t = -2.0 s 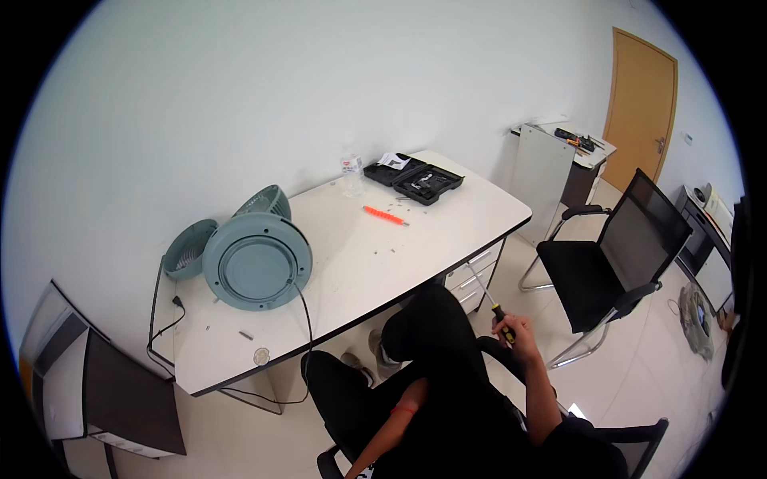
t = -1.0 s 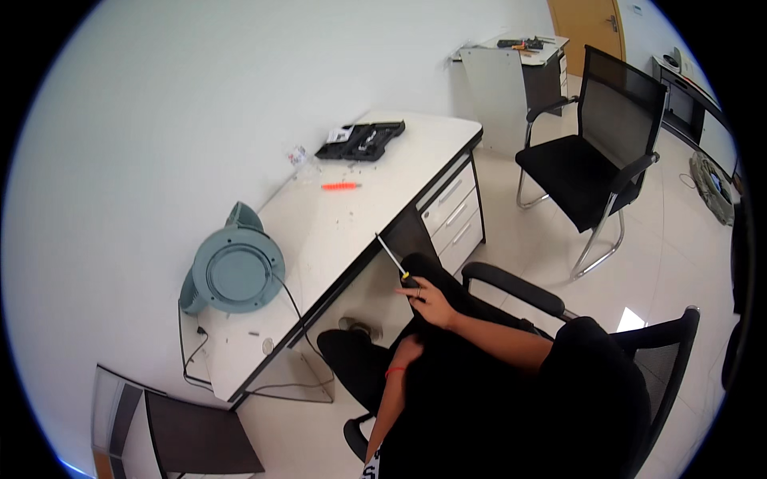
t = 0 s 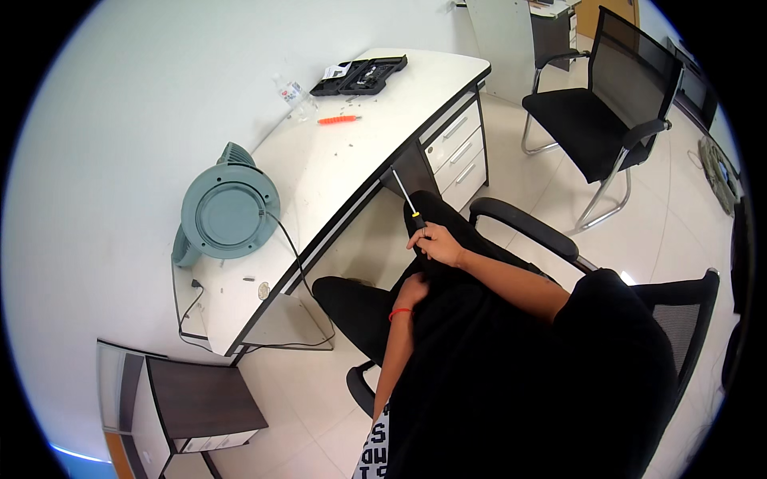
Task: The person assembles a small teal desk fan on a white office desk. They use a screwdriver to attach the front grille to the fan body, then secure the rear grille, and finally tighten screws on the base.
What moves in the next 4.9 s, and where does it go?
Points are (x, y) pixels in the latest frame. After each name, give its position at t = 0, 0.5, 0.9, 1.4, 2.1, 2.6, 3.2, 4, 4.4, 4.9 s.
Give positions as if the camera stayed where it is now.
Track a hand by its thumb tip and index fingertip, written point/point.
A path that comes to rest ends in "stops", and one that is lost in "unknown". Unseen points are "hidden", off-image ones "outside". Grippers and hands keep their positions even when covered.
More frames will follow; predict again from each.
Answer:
black and yellow screwdriver: (416, 214) (415, 215) (416, 214) (418, 214) (411, 220) (409, 220) (405, 225) (399, 241) (404, 227) (423, 204)
right hand: (418, 243)/(409, 247) (418, 243)/(410, 248) (418, 242)/(412, 248) (419, 241)/(414, 247) (417, 243)/(414, 251) (417, 245)/(413, 251) (419, 250)/(409, 256) (420, 260)/(411, 267) (418, 250)/(407, 256) (421, 230)/(413, 235)

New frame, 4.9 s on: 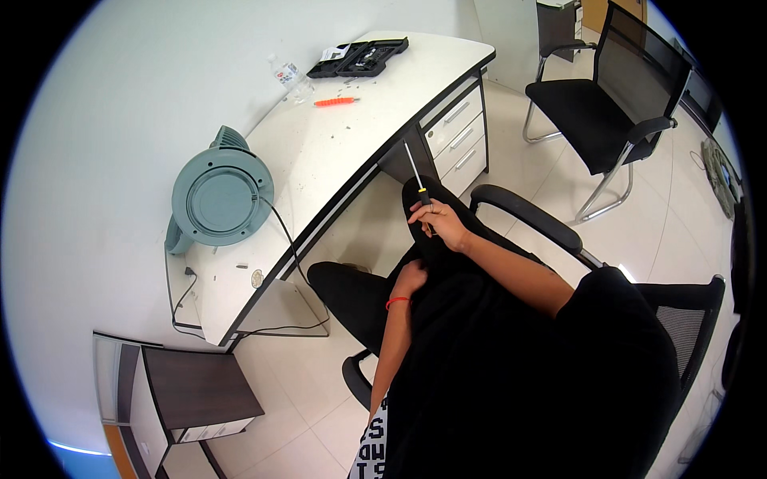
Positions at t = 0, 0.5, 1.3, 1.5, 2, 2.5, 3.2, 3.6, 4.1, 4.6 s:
black and yellow screwdriver: (422, 189) (416, 195) (398, 225) (405, 209) (416, 196) (399, 223) (419, 194) (404, 215) (418, 194) (406, 210)
right hand: (420, 216)/(411, 221) (417, 223)/(408, 228) (416, 246)/(405, 253) (416, 233)/(405, 239) (418, 224)/(409, 230) (414, 245)/(406, 251) (420, 222)/(414, 228) (418, 239)/(409, 246) (423, 224)/(414, 228) (418, 236)/(409, 241)

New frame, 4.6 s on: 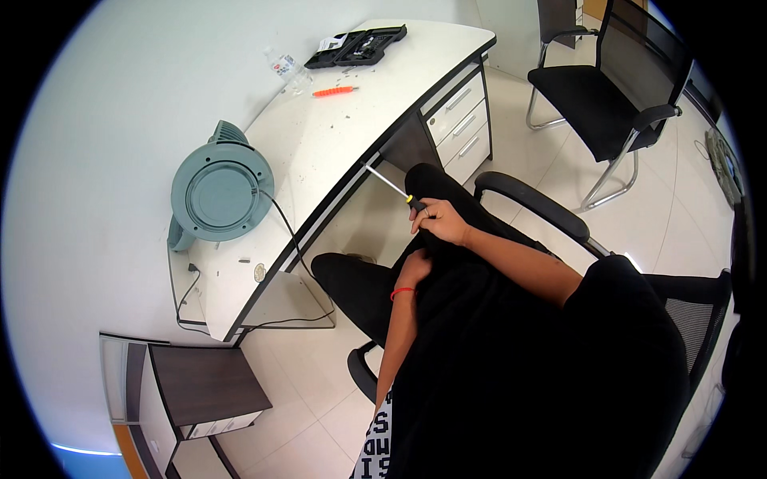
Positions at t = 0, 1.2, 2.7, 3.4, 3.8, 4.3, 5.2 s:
black and yellow screwdriver: (409, 199) (414, 193) (416, 192) (455, 142) (410, 186) (411, 185) (424, 175)
right hand: (422, 225)/(413, 230) (424, 221)/(415, 226) (431, 203)/(414, 192) (450, 154)/(454, 138) (414, 201)/(407, 185) (419, 197)/(409, 179) (433, 188)/(420, 171)

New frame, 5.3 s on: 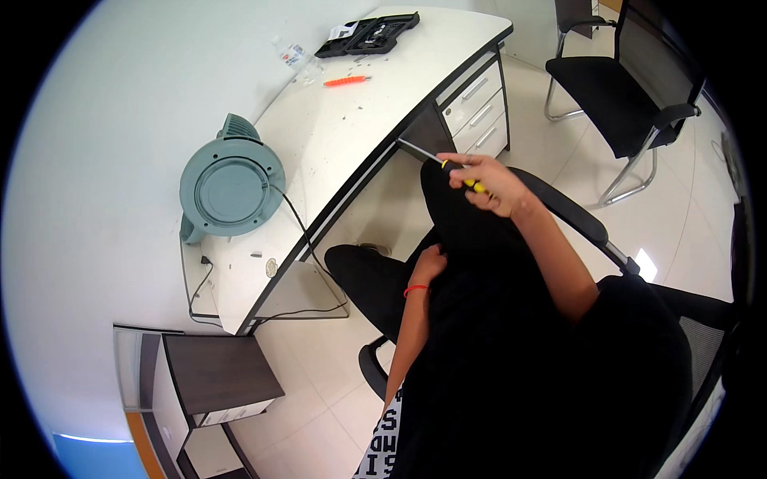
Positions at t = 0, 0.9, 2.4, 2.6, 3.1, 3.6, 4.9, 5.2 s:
black and yellow screwdriver: (445, 164) (496, 126) (496, 152) (495, 145) (392, 295) (390, 351) (339, 332) (347, 339)
left hand: (444, 255)/(444, 249) (445, 253)/(444, 248) (459, 246)/(457, 243) (460, 244)/(458, 241) (392, 275)/(387, 260) (372, 283)/(377, 270) (403, 265)/(405, 261) (425, 236)/(430, 236)
right hand: (456, 175)/(442, 157) (484, 142)/(484, 124) (486, 131)/(485, 123) (481, 133)/(476, 127) (400, 311)/(386, 300) (392, 359)/(380, 356) (347, 337)/(344, 326) (352, 359)/(352, 361)

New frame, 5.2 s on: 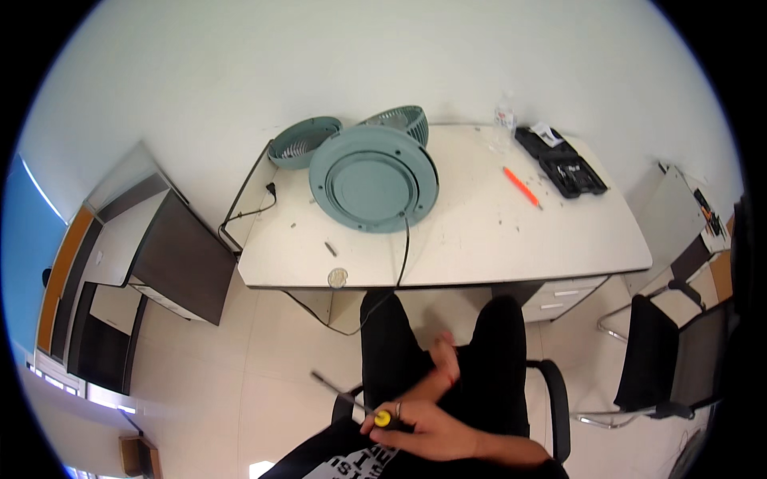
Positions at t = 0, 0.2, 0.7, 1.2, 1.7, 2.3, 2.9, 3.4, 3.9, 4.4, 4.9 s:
black and yellow screwdriver: (379, 417) (349, 414) (342, 393) (518, 268) (513, 256) (508, 210) (464, 68) (453, 83) (448, 88) (424, 89) (426, 87)
teal front fan grille: (302, 141) (302, 141) (302, 141) (302, 141) (307, 148) (291, 101) (305, 74) (311, 75) (313, 70) (311, 65) (324, 64)
left hand: (452, 340)/(455, 343) (519, 402)/(521, 405) (515, 392)/(517, 396) (306, 273)/(323, 291) (292, 162)/(300, 169) (286, 129)/(269, 129) (307, 121)/(270, 100) (308, 120)/(273, 100) (296, 115)/(277, 96) (283, 122)/(273, 97) (273, 116)/(283, 92)
right hand: (374, 437)/(366, 432) (346, 429)/(340, 426) (340, 406)/(340, 410) (495, 283)/(487, 283) (498, 262)/(499, 266) (488, 221)/(494, 225) (451, 82)/(450, 84) (438, 91)/(443, 99) (428, 91)/(426, 102) (404, 88)/(404, 89) (405, 85)/(403, 80)

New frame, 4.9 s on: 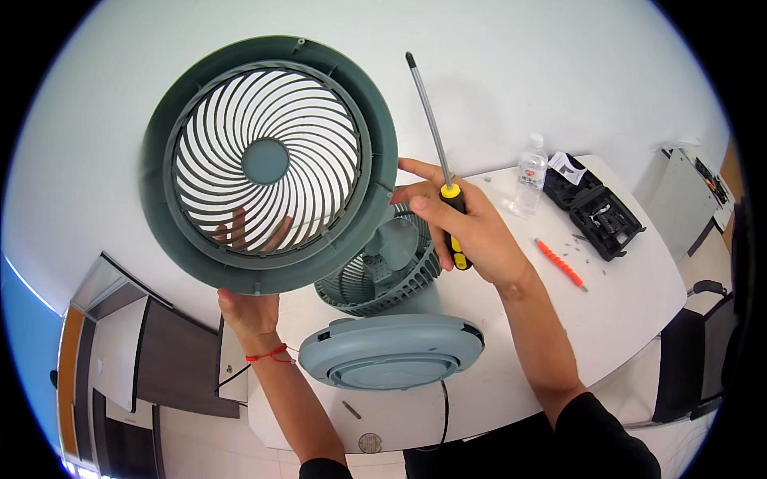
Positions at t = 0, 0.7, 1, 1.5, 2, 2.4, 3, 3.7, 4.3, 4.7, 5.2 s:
black and yellow screwdriver: (448, 186) (462, 179) (446, 196) (462, 208) (505, 272) (489, 367) (350, 462) (551, 436) (571, 431) (553, 436) (566, 433)
teal front fan grille: (267, 165) (263, 167) (284, 174) (247, 156) (234, 212) (141, 275) (154, 221) (224, 404) (409, 420) (407, 416) (405, 415)
teal desk fan body: (389, 302) (389, 302) (392, 292) (397, 292) (408, 306) (417, 315) (406, 363) (443, 450) stops
left hand: (217, 294)/(221, 222) (243, 283)/(205, 231) (272, 279)/(221, 228) (283, 290)/(197, 245) (360, 340)/(228, 338) (262, 317)/(182, 335) (232, 321)/(147, 306) (300, 456)/(188, 434) (318, 446)/(316, 448) (316, 444)/(328, 452) (307, 442)/(316, 448)
right hand: (417, 198)/(403, 170) (441, 193)/(433, 185) (432, 209)/(440, 205) (448, 221)/(452, 229) (489, 268)/(488, 261) (468, 376)/(487, 340) (346, 470)/(356, 417) (513, 449)/(522, 452) (549, 425)/(551, 441) (529, 437)/(533, 450) (544, 432)/(546, 446)

